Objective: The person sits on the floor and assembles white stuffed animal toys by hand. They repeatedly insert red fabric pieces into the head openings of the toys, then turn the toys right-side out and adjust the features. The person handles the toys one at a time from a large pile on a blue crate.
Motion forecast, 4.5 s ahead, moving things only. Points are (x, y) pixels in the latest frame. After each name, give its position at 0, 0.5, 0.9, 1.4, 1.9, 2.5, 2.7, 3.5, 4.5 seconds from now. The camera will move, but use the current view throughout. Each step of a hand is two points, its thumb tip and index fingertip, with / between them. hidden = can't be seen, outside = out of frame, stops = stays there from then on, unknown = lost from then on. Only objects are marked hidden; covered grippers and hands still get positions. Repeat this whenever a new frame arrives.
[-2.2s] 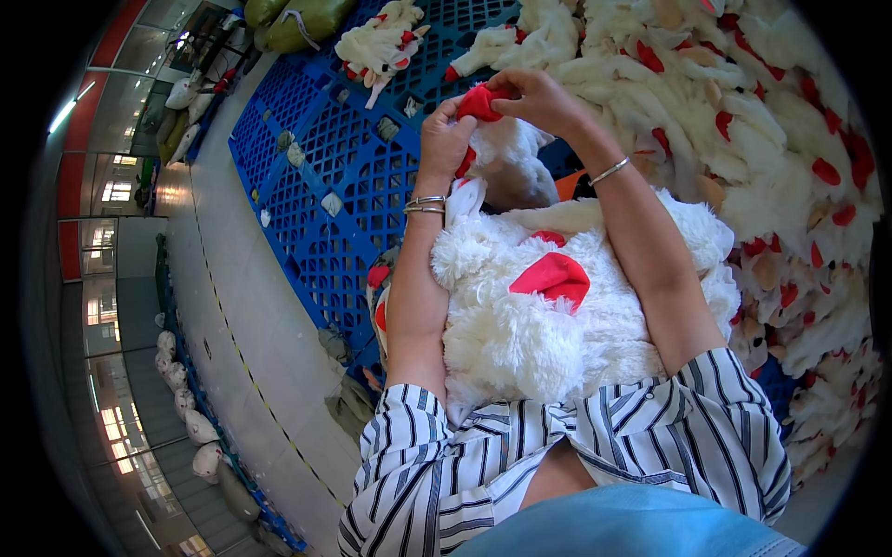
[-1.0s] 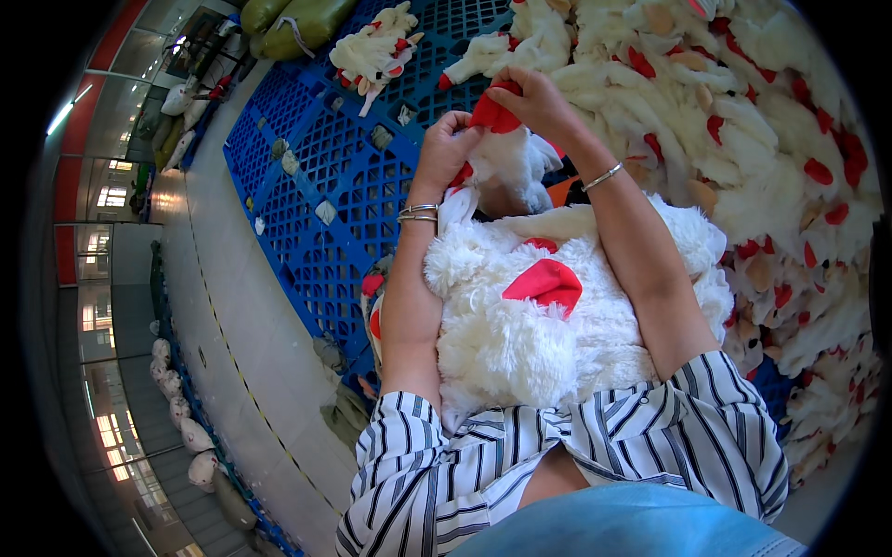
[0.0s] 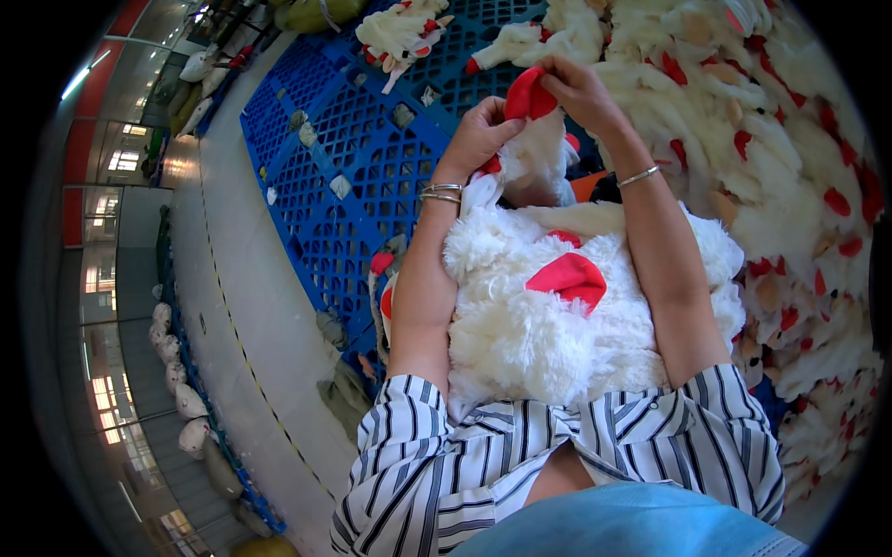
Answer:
white plush lamb skin with red feet: (535, 156) (538, 160) (533, 159) (533, 160) (537, 160) (539, 158) (539, 156) (540, 159) (556, 164)
left hand: (523, 120)/(523, 115) (529, 122)/(527, 119) (510, 111)/(517, 105) (502, 101)/(511, 105) (515, 107)/(516, 114) (502, 93)/(505, 96) (506, 95)/(508, 93) (496, 94)/(495, 95) (494, 83)/(493, 69)
right hand: (539, 74)/(535, 76) (531, 69)/(541, 81) (500, 100)/(522, 102) (505, 97)/(520, 100) (521, 96)/(521, 92) (520, 83)/(510, 94) (520, 81)/(511, 87) (541, 96)/(528, 93) (522, 98)/(523, 102)

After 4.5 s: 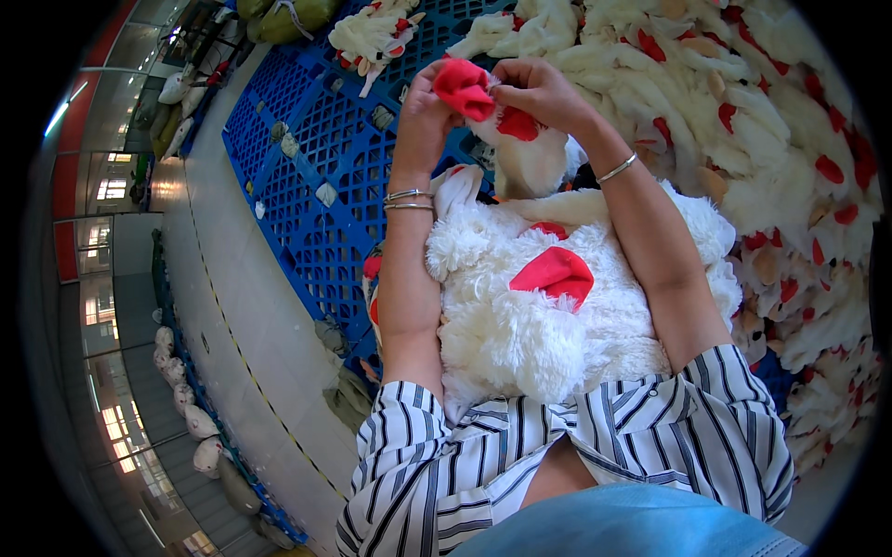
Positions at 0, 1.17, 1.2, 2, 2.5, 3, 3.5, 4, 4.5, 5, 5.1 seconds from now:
white plush lamb skin with red feet: (532, 155) (518, 158) (518, 158) (523, 156) (527, 158) (497, 123) (476, 128) (497, 111) (483, 145) (514, 96) (502, 93)
left hand: (460, 79)/(458, 64) (461, 86)/(463, 86) (462, 86)/(463, 87) (470, 93)/(474, 86) (471, 97)/(472, 103) (334, 93)/(356, 85) (368, 71)/(388, 45) (462, 95)/(454, 83) (394, 93)/(430, 87) (488, 112)/(492, 108) (481, 104)/(481, 90)
right hand: (492, 91)/(493, 95) (478, 94)/(482, 77) (479, 94)/(483, 77) (485, 94)/(480, 88) (492, 98)/(502, 98) (607, 40)/(605, 45) (490, 139)/(497, 127) (532, 50)/(539, 42) (472, 102)/(476, 118) (521, 44)/(514, 56) (494, 58)/(493, 70)

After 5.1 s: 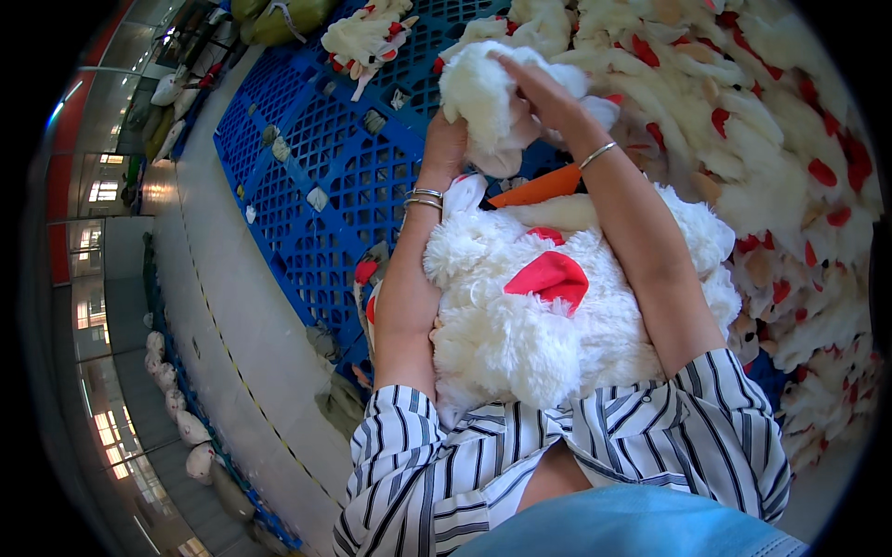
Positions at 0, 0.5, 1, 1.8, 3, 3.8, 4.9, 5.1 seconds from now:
white plush lamb skin with red feet: (499, 97) (470, 104) (506, 114) hidden hidden hidden hidden hidden
white plush lamb skin with red feet: (532, 217) (532, 217) (532, 217) (532, 217) (448, 52) (461, 151) (476, 189) (483, 165)
left hand: (479, 108)/(478, 95) (473, 121)/(476, 107) (369, 105)/(376, 90) (398, 93)/(414, 82) (359, 94)/(387, 70) (392, 109)/(407, 101) (413, 105)/(408, 98) (423, 104)/(416, 93)
right hand: (493, 63)/(490, 74) (479, 86)/(485, 83) (542, 66)/(558, 58) unknown

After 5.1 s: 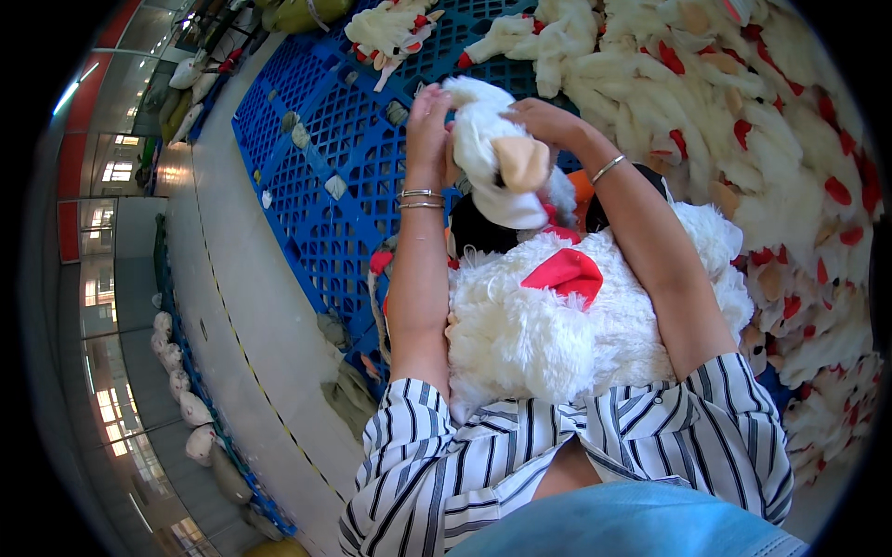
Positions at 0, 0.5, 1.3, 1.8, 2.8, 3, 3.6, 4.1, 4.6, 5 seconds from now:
white plush lamb skin with red feet: (505, 160) (515, 157) (512, 138) (539, 133) (532, 152) (523, 144) (510, 160) (513, 156) (501, 159) (499, 150)
left hand: (447, 96)/(440, 85) (467, 98)/(469, 84) (441, 96)/(446, 76) (411, 107)/(413, 108) (493, 123)/(493, 121) (473, 101)/(479, 99) (461, 94)/(482, 104) (504, 114)/(513, 114) (465, 97)/(483, 100) (454, 93)/(470, 93)
right hand: (497, 117)/(498, 120) (501, 124)/(501, 114) (511, 76)/(505, 88) (547, 59)/(550, 69) (540, 55)/(538, 73) (559, 44)/(555, 61) (488, 127)/(482, 108) (517, 83)/(521, 80) (470, 128)/(481, 126) (507, 79)/(514, 98)

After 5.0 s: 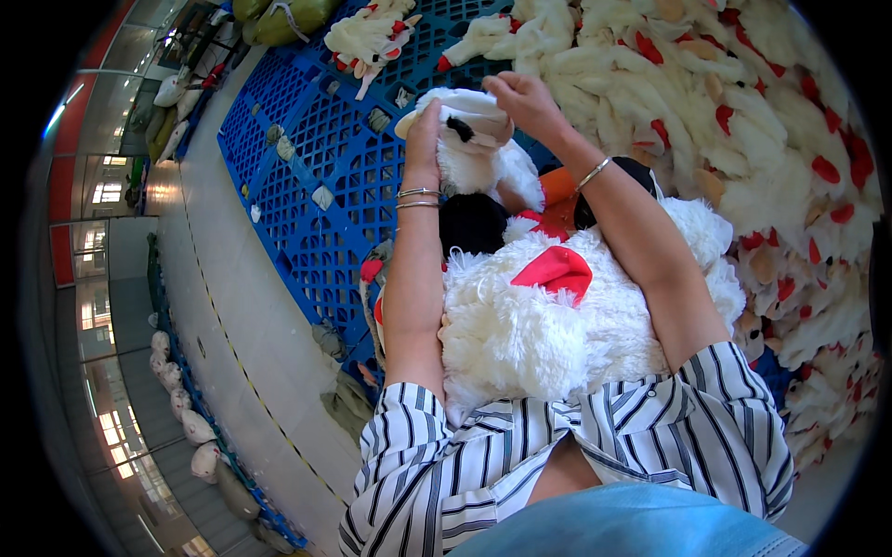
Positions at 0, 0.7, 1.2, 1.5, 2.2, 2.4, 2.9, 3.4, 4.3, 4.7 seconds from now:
white plush lamb skin with red feet: (481, 153) (477, 146) (507, 133) (499, 136) (529, 108) (526, 103) (533, 120) (515, 137) (522, 147) (523, 150)
left hand: (434, 98)/(450, 97) (430, 92)/(448, 88) (479, 114)/(487, 118) (457, 107)/(468, 97) (494, 105)/(486, 95) (479, 103)/(458, 79) (517, 129)/(499, 99) (484, 96)/(485, 98) (484, 102)/(476, 95) (482, 107)/(485, 97)
right hand: (486, 82)/(494, 100) (490, 97)/(490, 117) (555, 42)/(563, 68) (509, 86)/(503, 88) (537, 56)/(520, 59) (535, 60)/(520, 66) (533, 61)/(524, 71) (510, 73)/(501, 74) (508, 79)/(498, 68) (498, 87)/(492, 78)

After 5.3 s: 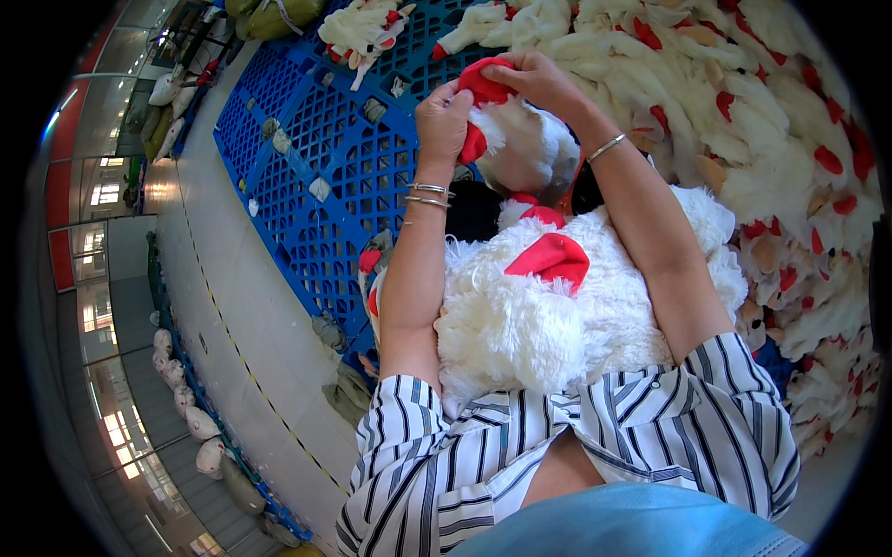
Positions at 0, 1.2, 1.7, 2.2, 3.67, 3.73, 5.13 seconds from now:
white plush lamb skin with red feet: (523, 142) (504, 146) (504, 144) (512, 134) (505, 140) (507, 137) (522, 148)
left hand: (468, 91)/(473, 82) (477, 104)/(478, 102) (436, 89)/(441, 78) (429, 79)/(436, 79) (440, 81)/(441, 86) (439, 81)/(439, 86) (467, 90)/(471, 93)
right hand: (482, 74)/(480, 75) (499, 100)/(489, 98) (481, 101)/(473, 92) (479, 71)/(474, 76) (481, 77)/(480, 71) (481, 74)/(480, 70) (478, 87)/(478, 99)

